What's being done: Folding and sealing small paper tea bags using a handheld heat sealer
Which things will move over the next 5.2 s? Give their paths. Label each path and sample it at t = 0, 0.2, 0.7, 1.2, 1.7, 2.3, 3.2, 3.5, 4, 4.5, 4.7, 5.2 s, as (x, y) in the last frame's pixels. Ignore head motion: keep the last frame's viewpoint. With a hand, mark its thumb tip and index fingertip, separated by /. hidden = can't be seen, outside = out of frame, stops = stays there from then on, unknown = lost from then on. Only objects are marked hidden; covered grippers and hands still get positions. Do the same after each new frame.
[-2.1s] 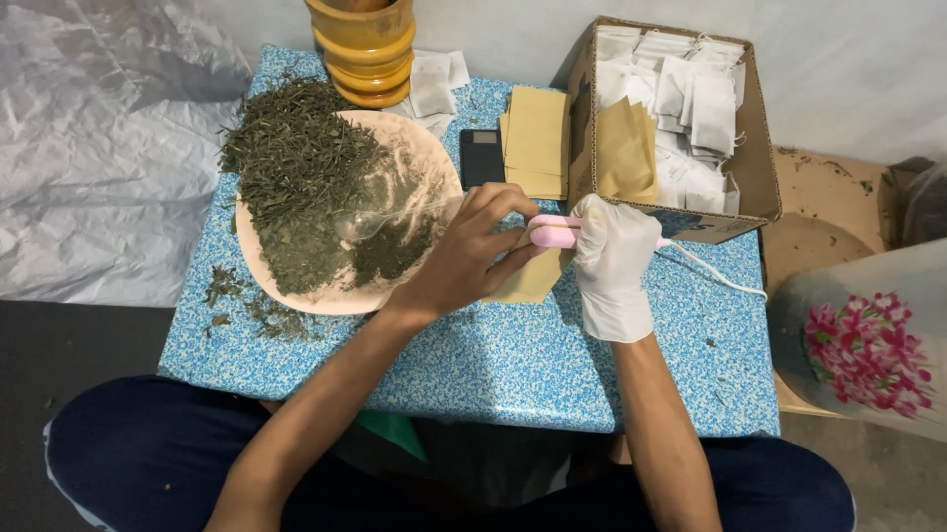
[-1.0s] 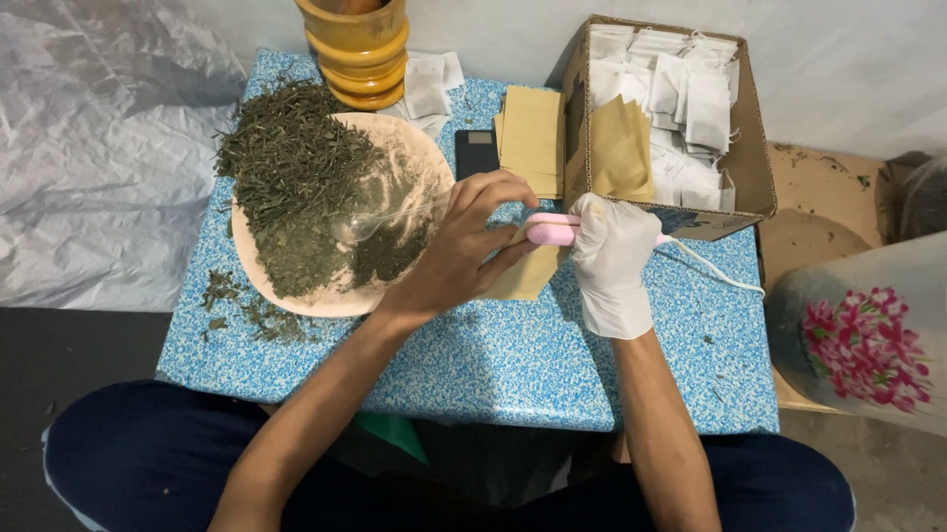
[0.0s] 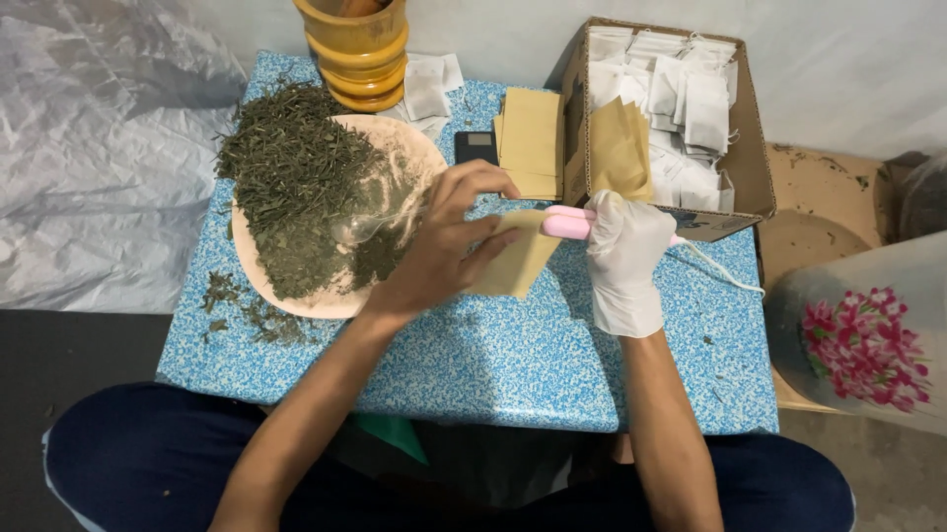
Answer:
pink handheld heat sealer: (579, 223) (586, 221) (631, 199) (599, 203) (592, 202) (556, 221) (550, 226) (550, 225) (537, 230) (529, 229) (529, 227) (543, 219)
brown paper pouch: (513, 254) (507, 249) (486, 225) (495, 226) (504, 229) (500, 244) (502, 255) (499, 256) (487, 249) (487, 256) (488, 255) (492, 244)
left hand: (523, 233)/(506, 240) (515, 224)/(493, 230) (483, 203)/(481, 219) (491, 206)/(480, 226) (491, 210)/(484, 233) (498, 215)/(500, 239) (499, 222)/(511, 243) (501, 221)/(510, 236) (520, 250)/(518, 227) (508, 232)/(517, 209) (508, 231)/(514, 213) (495, 211)/(481, 215)
right hand: (601, 198)/(595, 222) (602, 196)/(597, 218) (651, 183)/(638, 206) (531, 244)/(590, 174) (537, 224)/(586, 166) (502, 253)/(538, 205) (505, 247)/(542, 222) (503, 244)/(537, 220) (498, 248)/(527, 230) (499, 237)/(526, 224) (507, 238)/(528, 224) (520, 228)/(543, 222)

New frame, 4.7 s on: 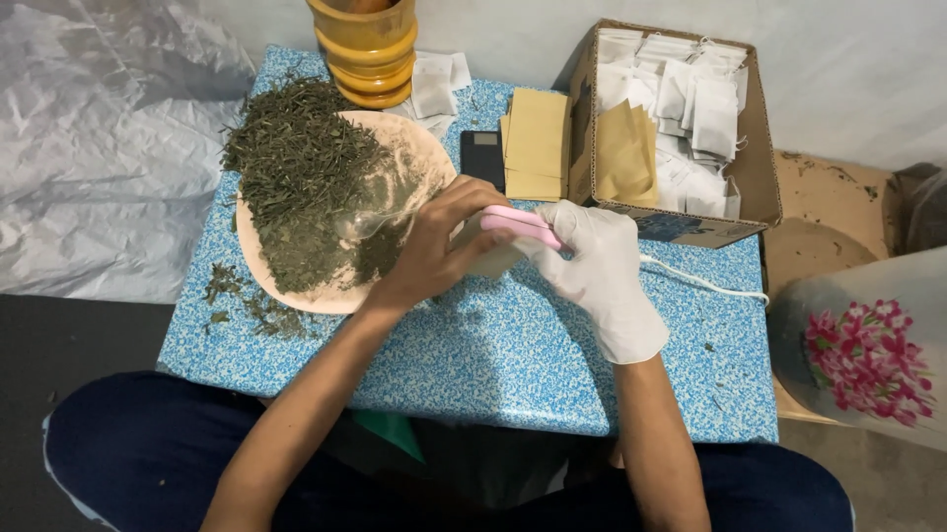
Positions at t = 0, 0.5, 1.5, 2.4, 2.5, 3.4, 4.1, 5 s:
pink handheld heat sealer: (534, 228) (545, 221) (552, 224) (557, 223) (558, 221) (536, 225) (521, 276) (521, 276)
brown paper pouch: (493, 254) (497, 243) (496, 243) (480, 225) (481, 222) (449, 194) (478, 234) (507, 255)
left hand: (513, 231)/(520, 213) (501, 211)/(487, 214) (497, 212)/(476, 230) (474, 193)/(458, 214) (470, 189)/(456, 209) (411, 165)/(418, 186) (467, 191)/(477, 187) (518, 247)/(509, 239)
right hand: (513, 238)/(533, 225) (526, 229)/(548, 222) (523, 231)/(544, 228) (533, 227)/(551, 225) (535, 231)/(557, 223) (522, 224)/(538, 200) (511, 233)/(520, 167) (527, 227)/(538, 232)

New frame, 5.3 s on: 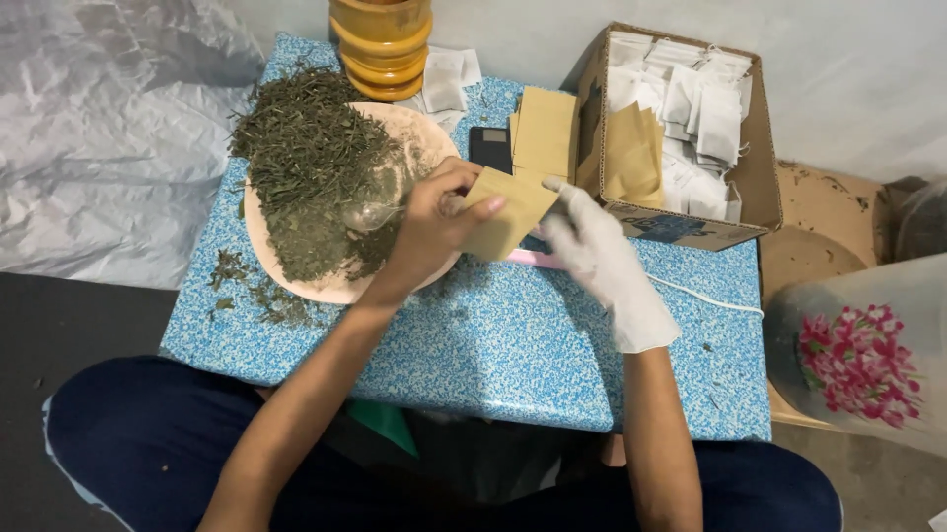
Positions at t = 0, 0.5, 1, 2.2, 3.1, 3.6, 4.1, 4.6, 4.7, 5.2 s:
pink handheld heat sealer: (542, 259) (537, 252) (572, 205) (596, 208) (562, 205) (571, 207) (569, 209) (560, 220) stops
brown paper pouch: (505, 213) (497, 212) (483, 191) (520, 221) (518, 228) (520, 232) (518, 232) (499, 237) (497, 237) (505, 238)
left hand: (511, 201)/(495, 204) (504, 195)/(487, 202) (489, 174)/(484, 174) (525, 213)/(510, 215) (523, 214)/(512, 217) (523, 217)/(508, 222) (528, 221)/(508, 226) (546, 243)/(541, 224) stops
right hand: (548, 231)/(546, 190) (519, 269)/(534, 230) (560, 217)/(560, 199) (633, 190)/(613, 203) (580, 179)/(586, 195) (579, 180)/(584, 196) (583, 182)/(581, 204) (568, 194)/(570, 212) (564, 192)/(567, 209) (563, 195)/(562, 218)

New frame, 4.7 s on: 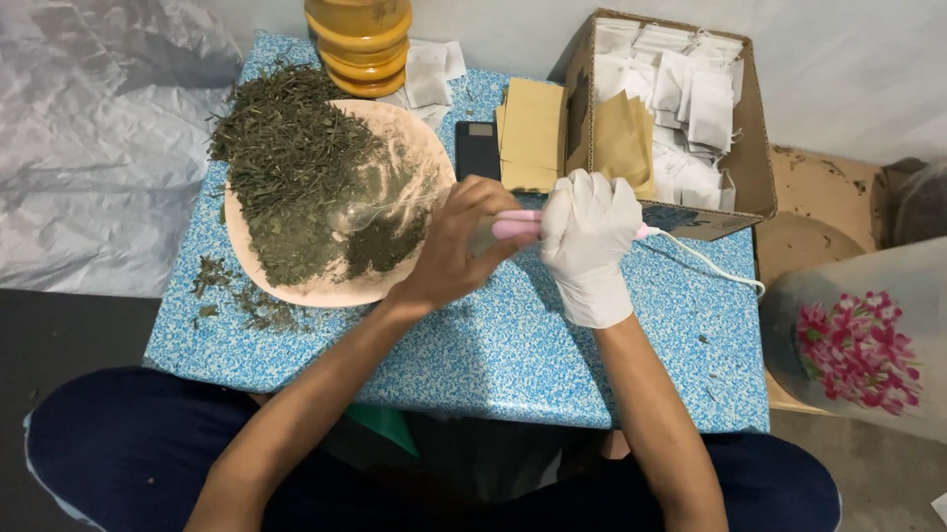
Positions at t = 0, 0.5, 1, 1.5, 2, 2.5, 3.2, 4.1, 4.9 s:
pink handheld heat sealer: (530, 225) (533, 225) (541, 228) (546, 230) (553, 234) (556, 237) (562, 234) (575, 225) (623, 209)
brown paper pouch: (485, 235) (493, 236) (508, 249) (517, 259) (517, 264) (518, 266) (520, 265) (507, 250) (478, 221)
left hand: (535, 238)/(529, 220) (541, 238)/(536, 220) (526, 240)/(501, 236) (528, 244)/(510, 247) (530, 243)/(509, 250) (531, 242)/(504, 251) (534, 244)/(507, 253) (510, 230)/(486, 239) (476, 208)/(471, 208)
right hand: (552, 187)/(556, 204) (550, 190)/(551, 214) (532, 223)/(561, 211) (551, 206)/(563, 217) (567, 207)/(567, 222) (547, 231)/(574, 220) (547, 239)/(579, 216) (605, 189)/(598, 215) (614, 184)/(640, 203)

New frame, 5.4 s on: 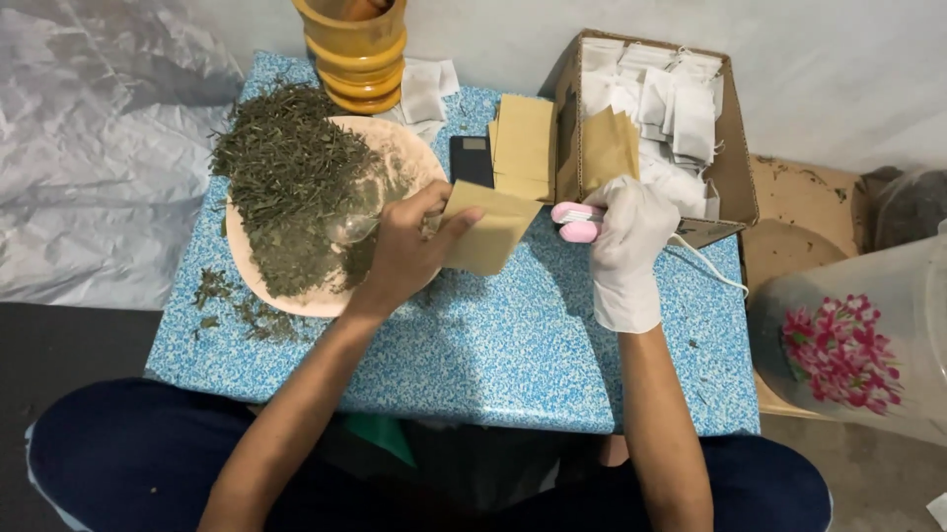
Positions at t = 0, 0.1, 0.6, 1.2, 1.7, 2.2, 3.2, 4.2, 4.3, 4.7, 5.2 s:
pink handheld heat sealer: (586, 223) (585, 223) (579, 214) (539, 236) (538, 243) (548, 246) (552, 248) (586, 229) (634, 216) (649, 213) (531, 276)
brown paper pouch: (487, 229) (481, 227) (493, 237) (499, 267) (506, 274) (511, 274) (514, 276) (511, 254) (470, 227) (453, 218) (448, 227)
left hand: (488, 212)/(476, 214) (482, 205)/(471, 209) (491, 222)/(476, 226) (510, 247)/(508, 241) (518, 256)/(510, 252) (529, 259)/(510, 263) (530, 262)/(509, 268) (506, 243)/(502, 245) (452, 215)/(450, 215) (440, 199)/(448, 200) (441, 199)/(443, 208)
right hand: (568, 221)/(593, 207) (568, 225)/(592, 207) (562, 218)/(594, 203) (558, 213)/(548, 224) (565, 213)/(546, 239) (538, 234)/(562, 232) (562, 220)/(556, 234) (566, 206)/(603, 214) (602, 194)/(650, 206) (623, 196)/(656, 205) (543, 245)/(545, 267)

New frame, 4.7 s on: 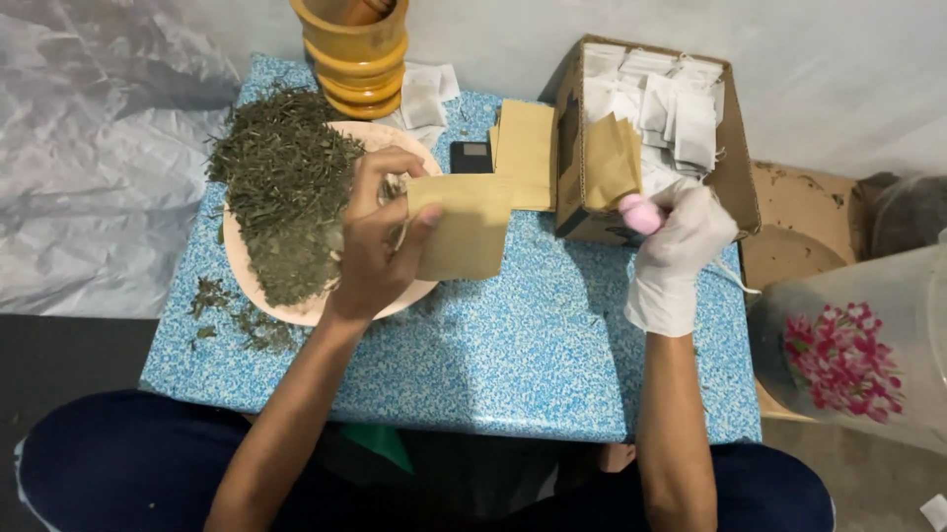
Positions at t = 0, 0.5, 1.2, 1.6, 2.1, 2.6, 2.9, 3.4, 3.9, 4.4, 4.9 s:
pink handheld heat sealer: (645, 216) (529, 279) (546, 295) stops
brown paper pouch: (459, 228) (455, 230) (462, 253) (592, 183) (622, 142) (617, 146) (614, 155) (612, 151) (638, 157) stops
left hand: (441, 206)/(448, 206) (441, 205)/(442, 213) (452, 209)/(457, 241) (578, 145)/(569, 173) (595, 147)/(604, 108) (601, 176)/(604, 154) (606, 184)/(602, 163) (618, 182)/(581, 183) (654, 156)/(639, 128) (668, 158)/(660, 139) (670, 163)/(667, 141)
right hand: (621, 200)/(654, 208) (542, 250)/(544, 271) (524, 264)/(537, 252) (625, 181)/(643, 168) (637, 137)/(632, 125) (617, 162)/(623, 140) (620, 184)/(614, 171) (622, 176)/(632, 196) (739, 120)/(726, 102) (695, 136)/(699, 122) (696, 138)/(695, 132)

